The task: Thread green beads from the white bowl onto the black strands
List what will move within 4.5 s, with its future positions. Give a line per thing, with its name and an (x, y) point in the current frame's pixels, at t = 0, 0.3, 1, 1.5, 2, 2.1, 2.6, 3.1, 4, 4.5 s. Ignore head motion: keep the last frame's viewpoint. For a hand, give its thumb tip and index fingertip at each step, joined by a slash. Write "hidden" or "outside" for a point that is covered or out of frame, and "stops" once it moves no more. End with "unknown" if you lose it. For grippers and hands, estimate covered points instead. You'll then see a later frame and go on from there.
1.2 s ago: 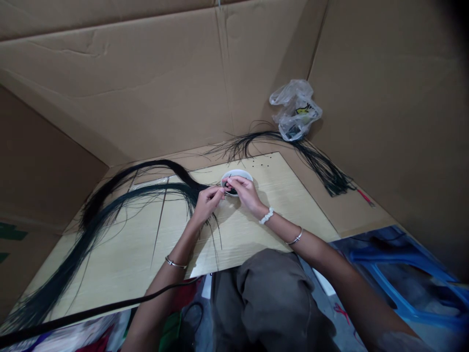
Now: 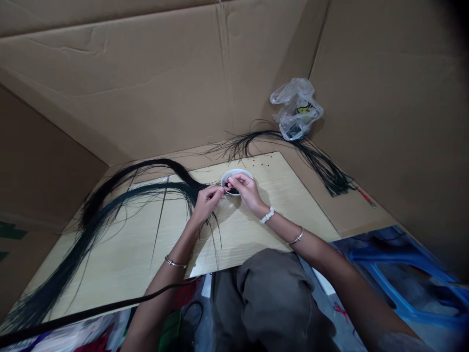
thin black strand: (221, 188) (221, 188) (221, 188) (222, 185) (207, 195) (206, 196) (203, 197) (202, 197) (205, 178) (217, 175)
left hand: (224, 188)/(224, 199) (224, 188)/(224, 199) (225, 189)/(228, 194) (226, 191)/(229, 190) (207, 198)/(207, 198) (204, 198)/(204, 199) (201, 201)/(200, 201) (200, 202)/(202, 199) (203, 188)/(204, 176) (216, 179)/(220, 186)
right hand: (229, 178)/(229, 182) (230, 178)/(229, 182) (229, 179)/(228, 181) (226, 180)/(224, 181) (210, 196)/(210, 200) (209, 197)/(209, 199) (204, 200)/(204, 200) (204, 200)/(201, 199) (211, 176)/(210, 175) (223, 169)/(223, 169)

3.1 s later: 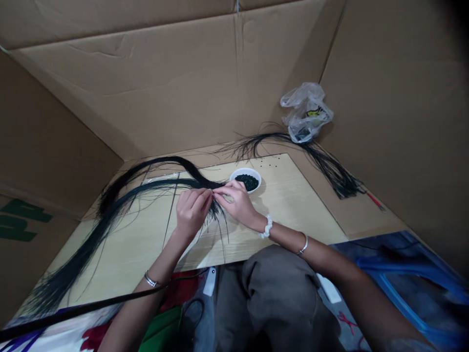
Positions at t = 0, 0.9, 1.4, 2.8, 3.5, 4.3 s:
thin black strand: (213, 192) (216, 174) (228, 171) (224, 171) (226, 168) (223, 181)
left hand: (211, 196)/(213, 194) (213, 185)/(215, 173) (227, 175)/(229, 183) (221, 179)/(223, 176) (225, 177)/(227, 176) (224, 183)/(223, 180)
right hand: (214, 195)/(212, 194) (223, 171)/(222, 171) (235, 166)/(234, 166) (232, 167)/(223, 169) (244, 161)/(234, 163) (258, 155)/(248, 154)

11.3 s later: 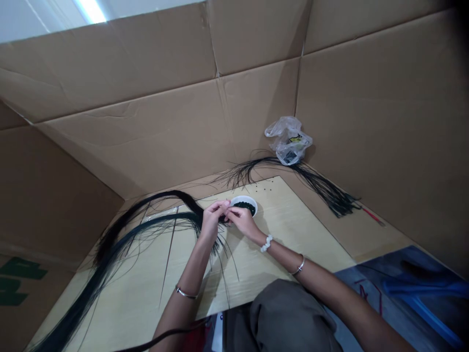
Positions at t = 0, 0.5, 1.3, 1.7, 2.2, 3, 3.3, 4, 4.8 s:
left hand: (229, 203)/(229, 204) (229, 208)/(230, 206) (231, 211)/(230, 210) (230, 211)/(228, 213) (229, 211)/(230, 213) (230, 212)/(230, 213) (228, 210)/(229, 212) (226, 210)/(227, 211) (230, 212)/(230, 214)
right hand: (224, 210)/(223, 218) (229, 205)/(229, 213) (230, 205)/(229, 213) (229, 208)/(227, 212) (230, 208)/(228, 211) (230, 209)/(227, 211) (241, 194)/(236, 199) (235, 212)/(230, 210) (241, 209)/(240, 210)

